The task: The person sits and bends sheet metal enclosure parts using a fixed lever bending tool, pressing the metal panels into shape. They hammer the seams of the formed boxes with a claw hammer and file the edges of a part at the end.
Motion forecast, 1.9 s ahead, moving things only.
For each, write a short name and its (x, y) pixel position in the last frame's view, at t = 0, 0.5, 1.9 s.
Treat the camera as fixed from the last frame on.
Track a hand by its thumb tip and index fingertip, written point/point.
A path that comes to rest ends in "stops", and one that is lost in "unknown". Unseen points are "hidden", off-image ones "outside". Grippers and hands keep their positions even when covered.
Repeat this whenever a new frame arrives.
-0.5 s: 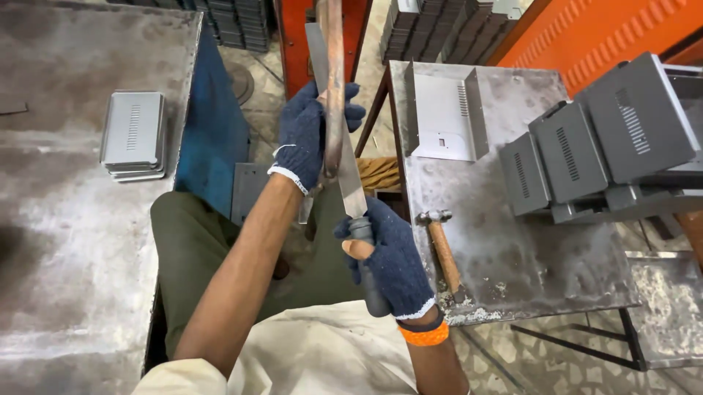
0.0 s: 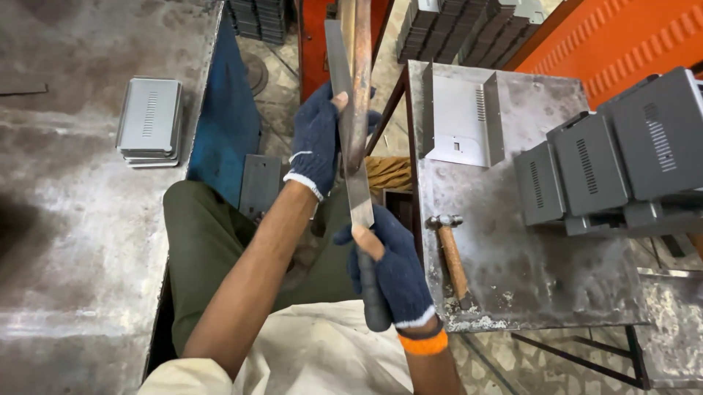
flat metal file with black handle: (357, 181) (358, 224) (358, 208)
left hand: (343, 91)/(342, 83) (353, 121)/(368, 129) (349, 99)/(364, 113)
right hand: (358, 234)/(349, 223) (360, 269)/(340, 265) (357, 228)/(347, 252)

